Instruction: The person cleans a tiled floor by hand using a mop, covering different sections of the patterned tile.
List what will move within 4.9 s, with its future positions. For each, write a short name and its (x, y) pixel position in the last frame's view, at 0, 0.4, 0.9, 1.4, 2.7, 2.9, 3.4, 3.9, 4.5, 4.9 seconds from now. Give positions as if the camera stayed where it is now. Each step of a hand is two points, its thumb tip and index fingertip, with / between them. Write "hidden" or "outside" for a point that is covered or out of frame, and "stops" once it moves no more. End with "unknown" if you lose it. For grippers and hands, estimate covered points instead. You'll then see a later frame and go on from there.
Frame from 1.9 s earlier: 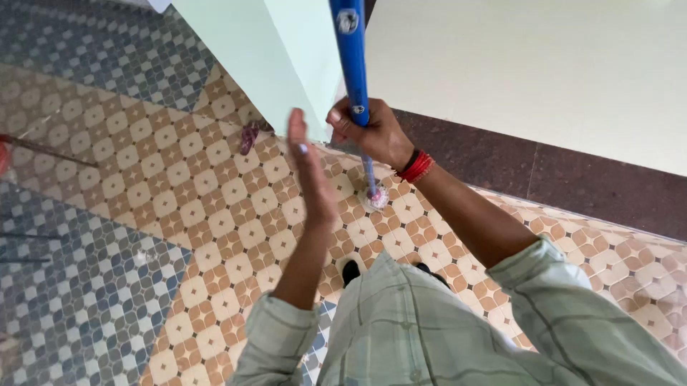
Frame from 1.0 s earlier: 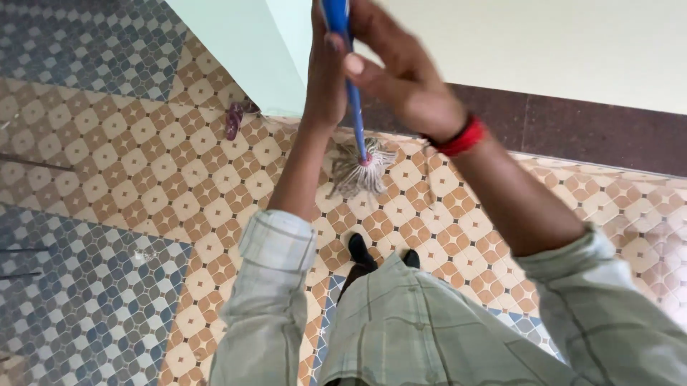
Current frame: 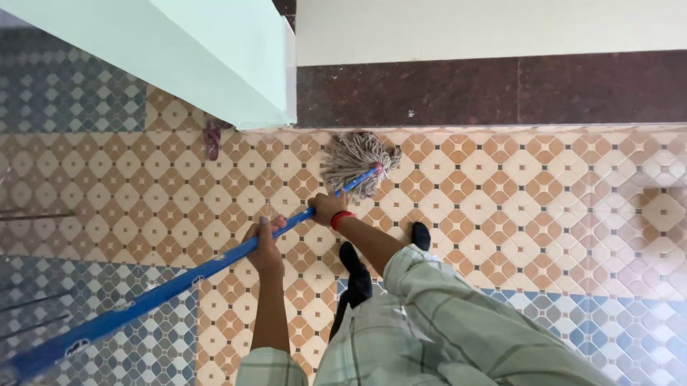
blue-handled string mop: (308, 213) (435, 203) (395, 205) (244, 265) (397, 298) (305, 335) outside (443, 362) outside outside
left hand: (267, 222)/(276, 231) (412, 206)/(415, 206) (378, 232)/(374, 224) (188, 314)/(197, 319) (364, 350)/(369, 339) outside outside outside outside outside
right hand: (311, 219)/(316, 212) (429, 199)/(434, 198) (388, 201)/(395, 200) (250, 268)/(251, 260) (391, 282)/(398, 275) (307, 317)/(310, 311) outside/(248, 379) (437, 345)/(441, 338) (381, 381)/(382, 372) outside

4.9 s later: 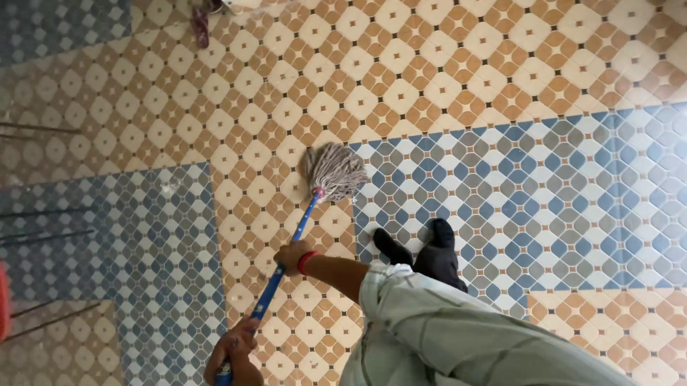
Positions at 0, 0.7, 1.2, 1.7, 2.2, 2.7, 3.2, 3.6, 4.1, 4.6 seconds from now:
blue-handled string mop: (280, 270) (404, 243) (483, 266) (293, 383) (309, 382) (526, 364) outside outside outside outside
left hand: (231, 325)/(242, 328) (341, 266)/(351, 271) (460, 303)/(460, 299) outside outside outside outside outside outside outside
right hand: (284, 271)/(282, 264) (401, 240)/(406, 233) (472, 255)/(474, 245) (299, 365)/(294, 356) (311, 379)/(316, 364) (511, 338)/(513, 330) (383, 380)/(381, 377) outside outside outside

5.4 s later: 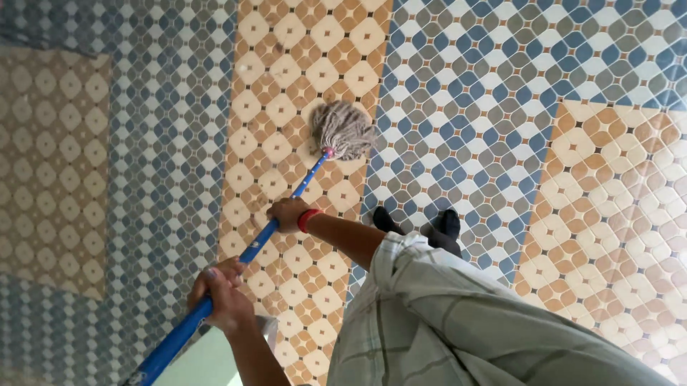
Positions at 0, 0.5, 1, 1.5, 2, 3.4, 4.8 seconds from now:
blue-handled string mop: (273, 224) (332, 225) (519, 244) (373, 273) (279, 324) (335, 342) outside
left hand: (212, 267)/(228, 279) (247, 243)/(253, 254) (503, 254)/(498, 260) (327, 317)/(330, 334) (197, 385)/outside outside outside
right hand: (279, 226)/(275, 220) (331, 230)/(339, 222) (504, 233)/(505, 228) (366, 255)/(363, 250) (279, 316)/(281, 302) (336, 314)/(331, 307) (412, 362)/(408, 356)

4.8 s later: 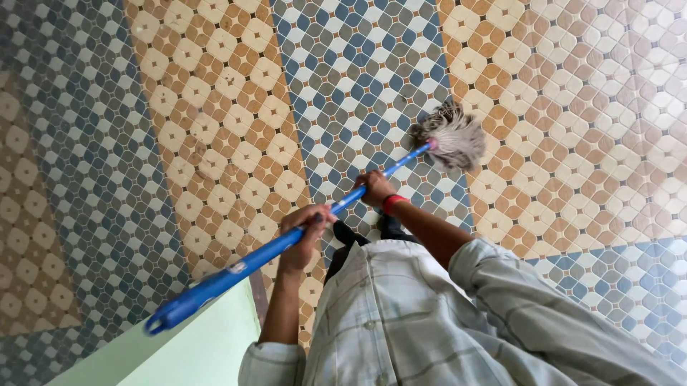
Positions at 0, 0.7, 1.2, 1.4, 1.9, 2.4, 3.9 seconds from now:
blue-handled string mop: (359, 193) (271, 282) (394, 209) (394, 214) (267, 295) (268, 343) outside
left hand: (324, 216)/(331, 215) (193, 350)/(212, 357) (350, 235)/(352, 242) (362, 240)/(361, 243) (216, 368)/(227, 365) outside outside
right hand: (361, 195)/(354, 191) (276, 289)/(279, 277) (395, 209)/(394, 203) (397, 210)/(397, 205) (278, 278)/(273, 276) (273, 338)/(278, 323) outside

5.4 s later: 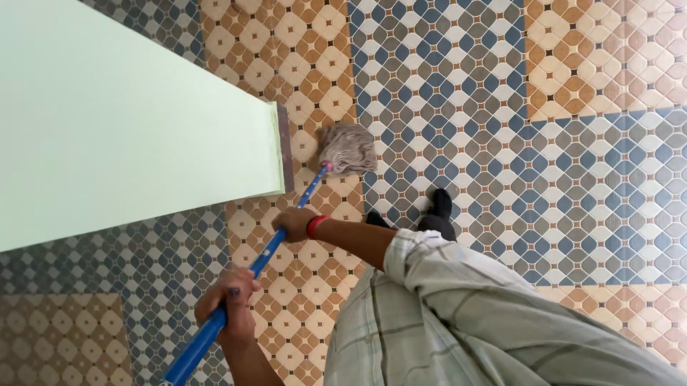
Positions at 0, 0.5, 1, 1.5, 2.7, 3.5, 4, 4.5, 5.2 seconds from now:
blue-handled string mop: (279, 236) (315, 239) (486, 230) (332, 275) (472, 317) outside (324, 379) outside outside
left hand: (231, 285)/(243, 290) (233, 267)/(243, 276) (465, 251)/(461, 250) (278, 336)/(284, 345) (459, 363)/(453, 359) outside outside outside outside
right hand: (281, 239)/(279, 233) (315, 244)/(321, 236) (473, 225)/(476, 219) (329, 264)/(324, 257) (463, 295)/(466, 289) outside/(272, 379) (327, 370)/(331, 358) (465, 351)/(469, 346) outside

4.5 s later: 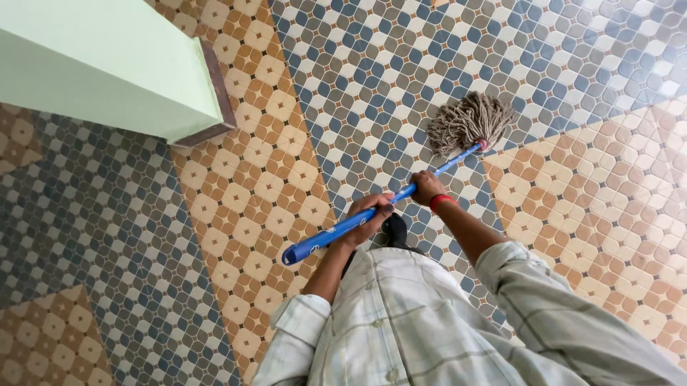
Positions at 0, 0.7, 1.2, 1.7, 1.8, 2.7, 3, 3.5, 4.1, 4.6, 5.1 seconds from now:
blue-handled string mop: (409, 191) (213, 315) (228, 343) (407, 258) (427, 258) outside outside (402, 342) outside outside outside
left hand: (390, 206)/(385, 208) outside outside (373, 280)/(379, 282) (403, 287)/(403, 287) outside outside (367, 379)/(372, 378) outside outside outside
right hand: (408, 188)/(410, 183) (234, 310)/(230, 304) (235, 346)/(237, 333) (405, 250)/(409, 243) (422, 249)/(424, 244) outside outside (402, 330)/(406, 322) (340, 382)/(335, 378) outside outside

